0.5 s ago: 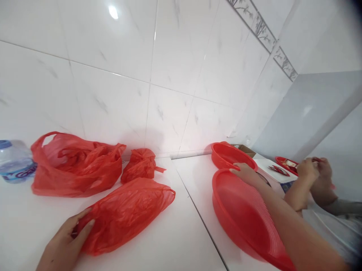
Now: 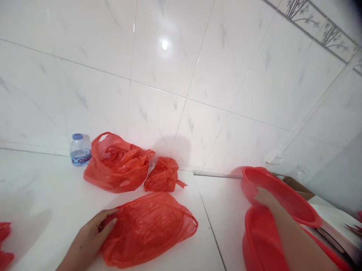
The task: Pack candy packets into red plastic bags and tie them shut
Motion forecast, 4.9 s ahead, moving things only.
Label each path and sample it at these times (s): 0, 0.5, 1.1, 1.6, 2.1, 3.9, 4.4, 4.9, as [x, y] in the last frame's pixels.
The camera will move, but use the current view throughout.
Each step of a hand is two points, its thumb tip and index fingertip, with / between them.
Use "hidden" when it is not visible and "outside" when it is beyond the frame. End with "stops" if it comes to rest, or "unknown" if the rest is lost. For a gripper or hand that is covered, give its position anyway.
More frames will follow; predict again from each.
red plastic bag: [148, 228] [148, 231] [146, 238] [146, 242] [146, 243] [140, 243] [141, 244] [140, 247]
red plastic colander basket: [261, 196] [247, 193] [205, 197] [241, 259] stops
red plastic colander basket: [271, 245] [271, 245] [271, 245] [294, 242] [313, 239] [296, 225] stops
red and white candy packet: hidden hidden hidden [214, 219] [214, 219] hidden hidden [229, 236]
dark red candy packet with white logo: hidden hidden [204, 197] [204, 197] [204, 197] [204, 197] [212, 215] [223, 237]
left hand: [116, 219]/[119, 212] [116, 220]/[120, 214] [110, 226]/[118, 217] [113, 223]/[120, 217] [114, 224]/[119, 217] [112, 220]/[113, 215] [112, 220]/[114, 215] [113, 223]/[117, 215]

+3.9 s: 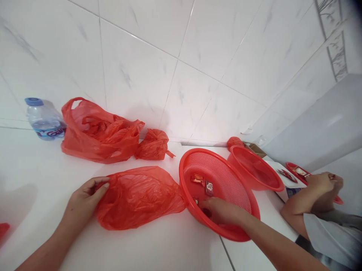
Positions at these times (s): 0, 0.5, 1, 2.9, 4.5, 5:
red plastic bag: [140, 197] [141, 197] [142, 199] [143, 205] stops
red and white candy packet: hidden hidden [209, 184] [136, 203] stops
dark red candy packet with white logo: [209, 188] [207, 187] [205, 185] [141, 194] hidden hidden
orange-red candy packet: [197, 179] [197, 179] [197, 179] [194, 167] [144, 192] [144, 192]
small wrapped candies: [197, 202] [197, 202] hidden hidden hidden [201, 184]

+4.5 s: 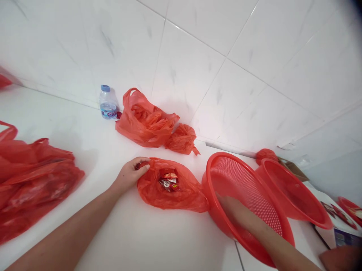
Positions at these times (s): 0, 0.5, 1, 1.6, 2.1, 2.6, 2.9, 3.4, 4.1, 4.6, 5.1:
red plastic bag: [171, 188] [170, 188] [171, 188] [164, 188] [173, 188] [174, 187] [183, 181] [190, 185] [172, 177] [174, 169] [172, 170]
small wrapped candies: hidden [230, 186] [174, 188] [174, 188] [174, 188] [174, 188] hidden hidden hidden hidden hidden
left hand: [150, 166]/[150, 161] [149, 166]/[150, 162] [149, 166]/[150, 162] [149, 166]/[151, 162] [153, 178]/[155, 165] [143, 173]/[145, 174] [147, 136]/[142, 138] [147, 135]/[143, 132] [154, 173]/[148, 149] [162, 171]/[161, 155] [158, 158]/[160, 157]

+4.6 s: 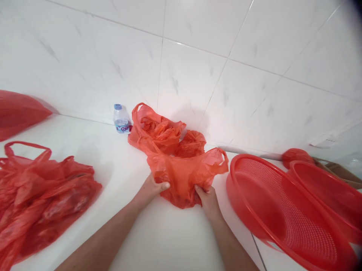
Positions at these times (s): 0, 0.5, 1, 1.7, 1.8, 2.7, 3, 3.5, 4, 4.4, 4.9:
red plastic bag: [183, 178] [182, 180] [184, 183] [182, 181] [182, 181] [179, 194] [183, 195] [183, 195] [183, 193] [185, 201] [182, 203]
left hand: [171, 182]/[169, 164] [167, 168]/[169, 166] [177, 186]/[179, 173] [171, 174]/[172, 167] [170, 172]/[170, 166] [178, 188]/[182, 182] [172, 174]/[176, 171] [175, 183]/[175, 172] [171, 180]/[173, 175] [178, 183]/[182, 176] [178, 172]/[182, 178]
right hand: [194, 184]/[193, 183] [196, 179]/[194, 180] [195, 183]/[193, 186] [194, 185]/[193, 181] [195, 182]/[193, 182] [187, 190]/[193, 173] [199, 180]/[194, 175] [204, 181]/[196, 178] [204, 177]/[204, 180] [200, 182]/[195, 178] [201, 177]/[194, 194]

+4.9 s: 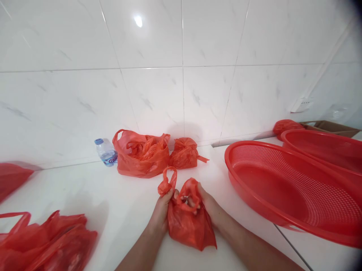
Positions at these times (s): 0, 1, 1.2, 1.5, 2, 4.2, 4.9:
red plastic bag: [188, 220] [198, 225] [195, 225] [193, 223] [190, 222] [145, 233] outside
left hand: [175, 187]/[181, 191] [199, 214]/[194, 192] [184, 195]/[186, 193] [178, 189]/[180, 186] [177, 188]/[179, 186] [163, 224]/[162, 206] outside/[10, 261]
right hand: [199, 183]/[198, 205] [192, 186]/[189, 190] [191, 191]/[191, 192] [200, 183]/[191, 191] [190, 199]/[188, 191] [201, 185]/[202, 185] [201, 187]/[200, 187]

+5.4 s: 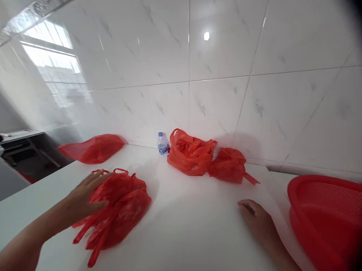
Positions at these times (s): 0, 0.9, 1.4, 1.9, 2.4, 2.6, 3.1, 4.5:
bunch of crumpled red plastic bags: [191, 149] [185, 140] [181, 135] [226, 204] [211, 200] [197, 194] [176, 182] [162, 179]
crumpled red plastic bag: hidden hidden hidden [247, 206] [239, 206] [237, 199] [239, 201] [211, 188]
right hand: [242, 205]/[238, 205] [244, 205]/[241, 208] [244, 205]/[240, 207] [271, 199]/[260, 191] [251, 200]/[249, 195] [260, 197]/[257, 194] [258, 195]/[259, 189] [258, 204]/[253, 208]

